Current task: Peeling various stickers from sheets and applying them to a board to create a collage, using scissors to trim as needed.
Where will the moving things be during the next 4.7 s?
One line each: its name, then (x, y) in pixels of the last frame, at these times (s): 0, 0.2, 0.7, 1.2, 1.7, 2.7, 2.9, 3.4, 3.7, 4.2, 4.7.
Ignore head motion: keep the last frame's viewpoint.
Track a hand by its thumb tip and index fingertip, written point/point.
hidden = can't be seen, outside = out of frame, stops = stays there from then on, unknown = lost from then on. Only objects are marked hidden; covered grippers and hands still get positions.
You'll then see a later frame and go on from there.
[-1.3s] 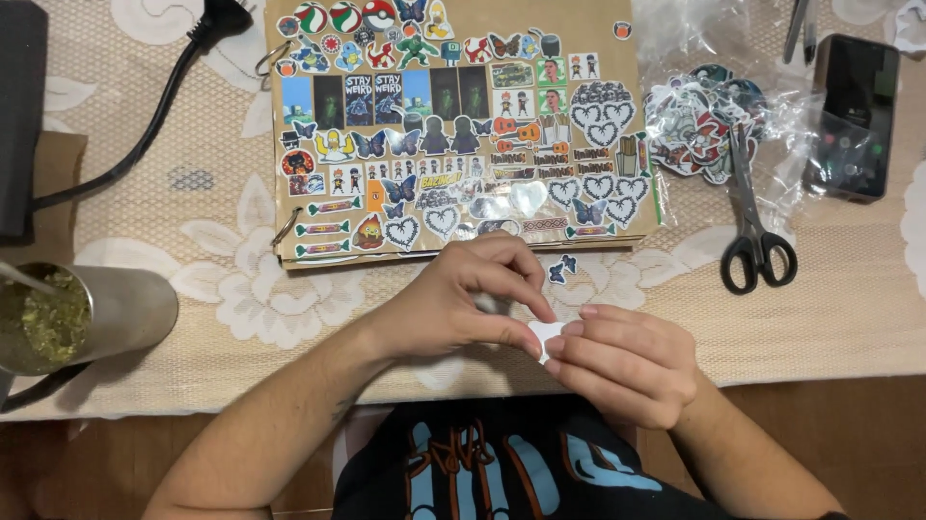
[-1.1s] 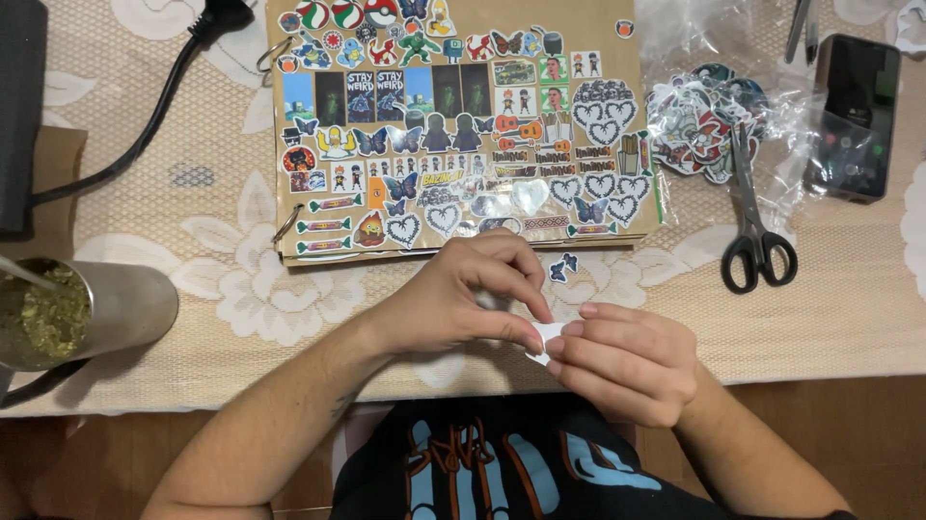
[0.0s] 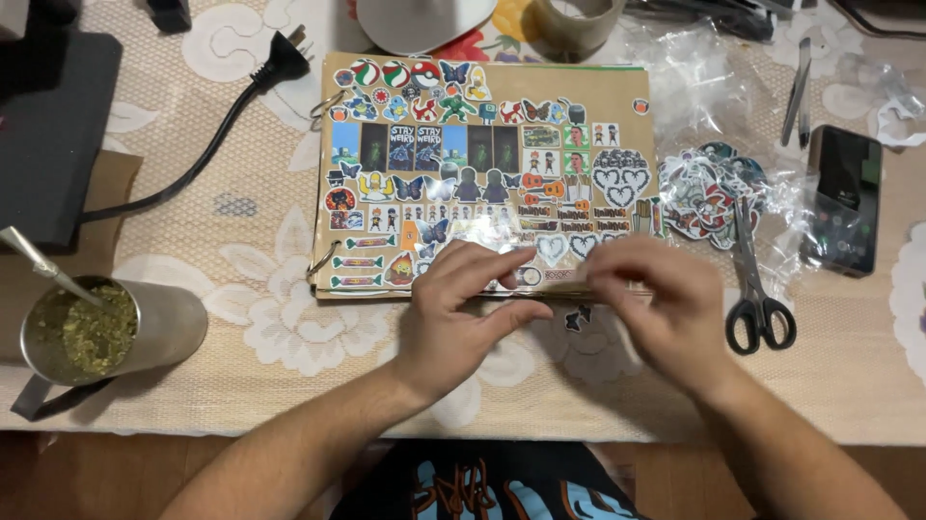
large dark blue butterfly sticker: (573, 276) (523, 96) (502, 83) (497, 87) (497, 87) (500, 84) (501, 85) (500, 90) stops
left hand: (544, 316)/(533, 254) (554, 314)/(548, 279) (535, 294)/(543, 273) (535, 295)/(544, 273) (535, 294)/(544, 272) (528, 283)/(537, 259) (529, 283)/(536, 258) (529, 284)/(537, 260) (530, 286)/(538, 260) (423, 219)/(500, 188) (424, 228)/(526, 197)
right hand: (591, 278)/(583, 273) (535, 94)/(542, 69) (512, 75)/(526, 45) (504, 79)/(515, 44) (498, 85)/(518, 55) (508, 82)/(514, 85) (510, 84)/(511, 90) (508, 89)/(510, 91) (500, 94)/(509, 81) (508, 97)/(529, 97) (572, 260)/(565, 250)

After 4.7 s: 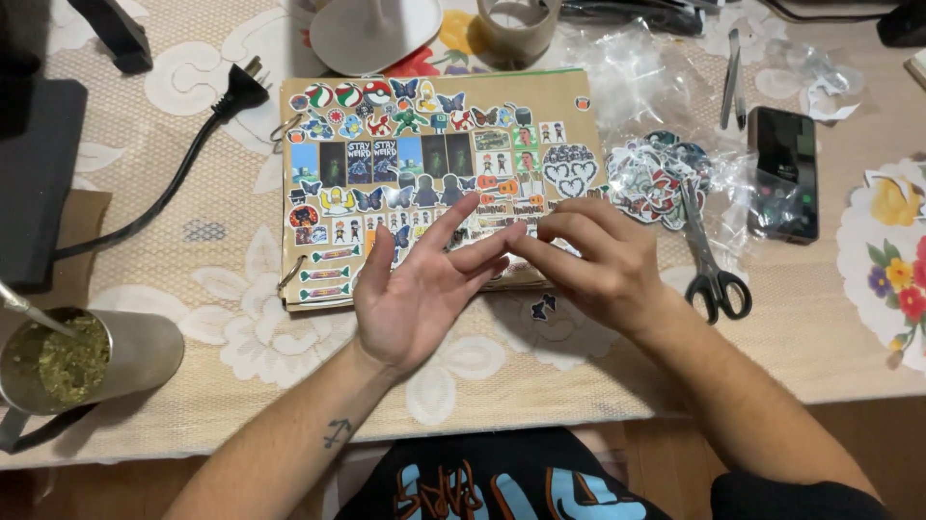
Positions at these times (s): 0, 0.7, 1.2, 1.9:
left hand: (383, 228)/(481, 194) (532, 321)/(531, 316) (528, 334)/(525, 325) (532, 313)/(539, 306)
right hand: (524, 246)/(518, 238) (636, 322)/(639, 306) (583, 341)/(587, 317) (526, 360)/(549, 313)

